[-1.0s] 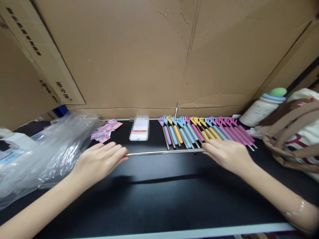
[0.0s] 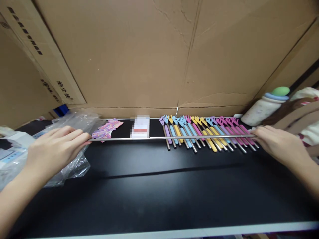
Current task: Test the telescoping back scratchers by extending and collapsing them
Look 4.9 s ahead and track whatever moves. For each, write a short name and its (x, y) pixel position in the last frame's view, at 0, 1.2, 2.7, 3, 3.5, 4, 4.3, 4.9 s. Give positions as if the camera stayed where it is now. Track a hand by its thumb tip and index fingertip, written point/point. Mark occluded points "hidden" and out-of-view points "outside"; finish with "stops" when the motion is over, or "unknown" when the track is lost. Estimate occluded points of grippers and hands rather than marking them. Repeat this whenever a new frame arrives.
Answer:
yellow telescoping back scratcher: (172, 137) (171, 137) (165, 150) (161, 150) (155, 165) (154, 164) (162, 147) (159, 140)
left hand: (91, 141)/(82, 143) (111, 141)/(106, 142) (146, 147)/(143, 147) (139, 142)/(139, 141) (138, 141)/(146, 141) (138, 142)/(148, 141) (144, 151)/(156, 148) (152, 165)/(156, 164)
right hand: (254, 136)/(253, 135) (233, 135)/(234, 136) (180, 153)/(178, 150) (181, 157)/(172, 151) (172, 218)/(168, 193) (170, 227)/(168, 195) (168, 198)/(168, 174) (158, 168)/(160, 156)

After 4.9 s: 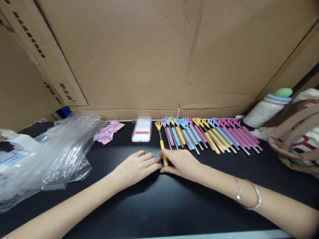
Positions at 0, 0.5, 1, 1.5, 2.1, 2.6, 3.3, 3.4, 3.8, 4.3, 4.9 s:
left hand: (154, 168)/(158, 166) (154, 166)/(158, 164) (138, 122)/(140, 119) (139, 117)/(140, 117) (133, 120)/(137, 118) (139, 119)/(140, 119) (137, 139)/(138, 131) (137, 141)/(139, 132) (137, 141)/(140, 134) stops
right hand: (161, 171)/(163, 159) (163, 164)/(162, 159) (163, 164)/(162, 158) (163, 164)/(162, 159) (163, 165)/(163, 160) (163, 165)/(163, 161) (163, 164)/(163, 161) (163, 163)/(163, 161) (164, 162)/(163, 160) stops

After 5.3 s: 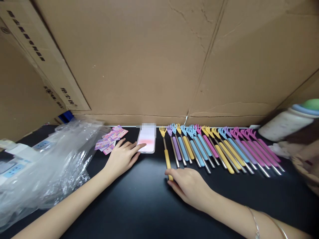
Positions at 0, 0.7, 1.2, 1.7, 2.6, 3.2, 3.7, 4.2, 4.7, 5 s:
purple-clawed telescoping back scratcher: (173, 145) (173, 145) (173, 145) (173, 145) (171, 152) (188, 197) (207, 222) (173, 188) (159, 160) (160, 161)
purple handle grip sleeve: (177, 148) (177, 148) (177, 148) (177, 148) (176, 154) (194, 195) (217, 211) (209, 193) (196, 160) (195, 164)
left hand: (139, 152)/(145, 145) (138, 150)/(140, 141) (137, 149)/(138, 140) (145, 163)/(152, 157) (160, 186)/(171, 172) (168, 182)/(178, 176) (193, 202)/(186, 199) (160, 188)/(162, 182) (146, 164)/(146, 161) (146, 165)/(146, 162)
right hand: (171, 180)/(167, 176) (174, 181)/(170, 177) (174, 181)/(171, 177) (182, 161)/(177, 157) (177, 178)/(173, 171) outside/(198, 229) (239, 233)/(233, 234) (215, 198)/(204, 189) (200, 165)/(191, 159) (199, 169)/(190, 162)

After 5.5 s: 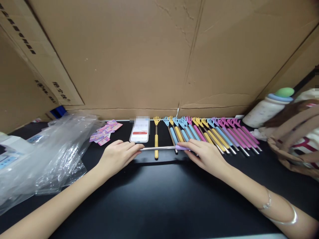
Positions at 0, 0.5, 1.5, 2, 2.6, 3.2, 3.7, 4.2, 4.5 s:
purple handle grip sleeve: (184, 148) (184, 149) (187, 151) (183, 154) (186, 153) (184, 154) (189, 148) (186, 153) (184, 142)
left hand: (139, 150)/(140, 148) (140, 152)/(140, 149) (139, 153)/(142, 148) (137, 153)/(142, 147) (139, 154)/(144, 148) (138, 152)/(141, 146) (134, 148)/(137, 145) (137, 151)/(141, 147) (133, 144)/(134, 141)
right hand: (187, 150)/(179, 146) (187, 151)/(180, 146) (188, 154)/(185, 149) (187, 154)/(183, 156) (189, 156)/(185, 151) (186, 157)/(185, 153) (188, 148)/(192, 149) (189, 147)/(190, 151) (195, 140)/(193, 140)

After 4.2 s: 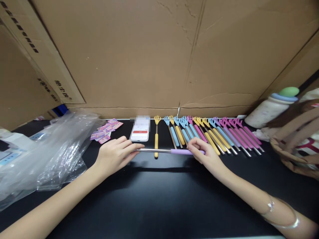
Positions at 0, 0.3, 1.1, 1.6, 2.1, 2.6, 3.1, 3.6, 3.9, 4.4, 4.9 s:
purple-clawed telescoping back scratcher: (154, 150) (152, 142) (154, 148) (153, 145) (155, 151) (153, 146) (154, 146) (154, 150) (156, 153) (157, 155) (156, 151)
purple handle grip sleeve: (186, 152) (184, 141) (184, 147) (180, 145) (184, 149) (182, 146) (181, 146) (179, 150) (175, 155) (176, 155) (175, 151)
left hand: (137, 149)/(141, 145) (133, 143)/(134, 140) (136, 149)/(140, 145) (132, 146)/(137, 143) (137, 152)/(142, 148) (135, 146)/(136, 142) (136, 146)/(137, 145) (136, 148)/(140, 145) (139, 151)/(141, 148) (142, 155)/(144, 152) (140, 152)/(142, 149)
right hand: (189, 146)/(190, 150) (195, 140)/(193, 140) (196, 140)/(196, 150) (193, 145)/(191, 144) (198, 142)/(193, 148) (194, 148)/(192, 145) (192, 146)/(192, 148) (190, 149)/(194, 157) (187, 153)/(194, 164) (187, 152)/(190, 161) (185, 153)/(186, 152)

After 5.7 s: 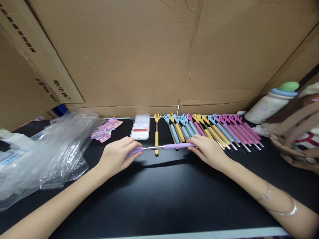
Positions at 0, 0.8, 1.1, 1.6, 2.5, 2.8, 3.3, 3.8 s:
purple-clawed telescoping back scratcher: (159, 147) (159, 151) (159, 152) (162, 153) (171, 145) (170, 141) (168, 143) (164, 143)
purple handle grip sleeve: (179, 145) (176, 151) (176, 152) (178, 153) hidden hidden (262, 142) (210, 142)
left hand: (140, 151)/(140, 148) (140, 151)/(142, 150) (141, 152)/(143, 151) (145, 153)/(145, 151) (118, 148)/(118, 146) (87, 146)/(86, 143) (84, 147)/(82, 142) (121, 144)/(119, 144)
right hand: (189, 147)/(189, 146) (187, 154)/(184, 152) (186, 155)/(184, 154) (184, 155)/(183, 151) (220, 144)/(218, 142) (251, 142)/(250, 137) (262, 146)/(263, 142) (214, 144)/(215, 144)

